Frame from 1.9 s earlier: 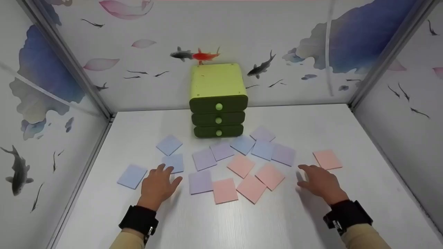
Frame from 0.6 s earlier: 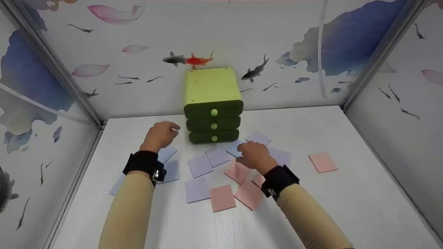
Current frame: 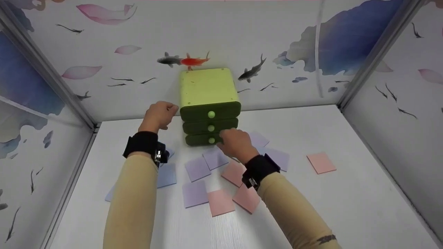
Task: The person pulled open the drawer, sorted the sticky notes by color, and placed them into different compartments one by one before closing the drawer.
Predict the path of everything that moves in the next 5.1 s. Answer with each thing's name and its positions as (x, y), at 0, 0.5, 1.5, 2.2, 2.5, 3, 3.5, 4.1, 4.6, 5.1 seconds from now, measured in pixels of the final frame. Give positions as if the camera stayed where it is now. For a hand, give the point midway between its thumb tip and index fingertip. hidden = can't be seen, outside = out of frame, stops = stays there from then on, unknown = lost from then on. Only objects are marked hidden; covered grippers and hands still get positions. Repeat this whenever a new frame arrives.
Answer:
dark green drawer with round knob: (210, 111) (210, 111) (214, 111) (214, 113) (214, 116) (214, 121) (215, 125) stops
left hand: (181, 109) (187, 108) (190, 105) stops
right hand: (225, 145) (218, 127) (218, 120) (218, 125) (220, 128) (221, 136) (222, 146) (224, 150) (224, 151) (226, 154)

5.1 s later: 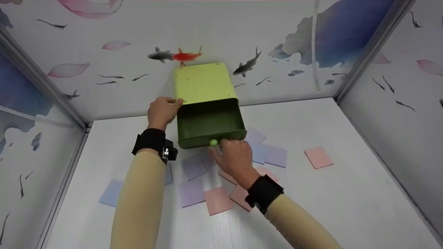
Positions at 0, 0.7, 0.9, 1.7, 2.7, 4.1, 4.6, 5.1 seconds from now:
purple sticky note pad: (276, 156) (276, 156) (276, 156) (276, 156) (272, 154) (280, 166) (282, 164) (290, 168)
left hand: (183, 102) (178, 106) (175, 112) (173, 157) (186, 157) (187, 157) (188, 155) (190, 152)
right hand: (222, 153) (248, 162) (257, 161) (286, 157) (275, 155) (282, 165) (284, 163) (288, 158)

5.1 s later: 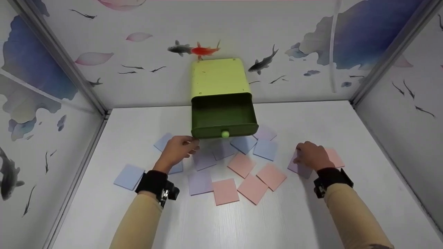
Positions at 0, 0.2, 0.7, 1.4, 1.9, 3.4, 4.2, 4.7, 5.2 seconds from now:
purple sticky note pad: (299, 165) (299, 164) (289, 145) (264, 105) (229, 108) (208, 121) stops
right hand: (298, 157) (298, 152) (295, 135) (274, 100) (243, 106) (225, 120) (233, 109) (274, 107) (286, 134)

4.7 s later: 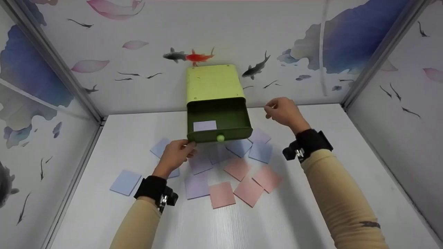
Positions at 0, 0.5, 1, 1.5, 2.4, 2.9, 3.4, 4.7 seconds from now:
purple sticky note pad: (260, 137) (260, 137) (260, 137) (256, 132) (257, 137) (257, 136) (264, 130) (263, 106)
right hand: (267, 110) (279, 136) (266, 136) (259, 137) (265, 143) (267, 134) (275, 128) (273, 103)

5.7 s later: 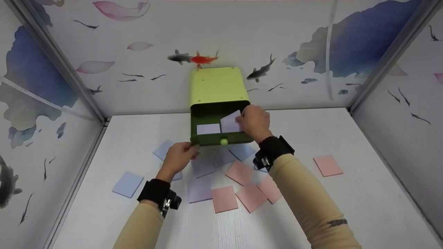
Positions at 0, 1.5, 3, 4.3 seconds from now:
right hand: (244, 123) (256, 116) (228, 171) (206, 191)

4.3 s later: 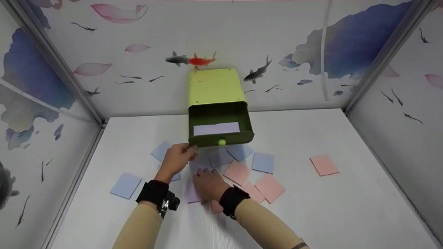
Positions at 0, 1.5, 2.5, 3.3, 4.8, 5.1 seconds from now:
purple sticky note pad: (195, 192) (198, 190) (218, 173) (230, 176) (265, 153) (273, 146)
right hand: (204, 191) (203, 180) (229, 168) (239, 169) (269, 143) (277, 135)

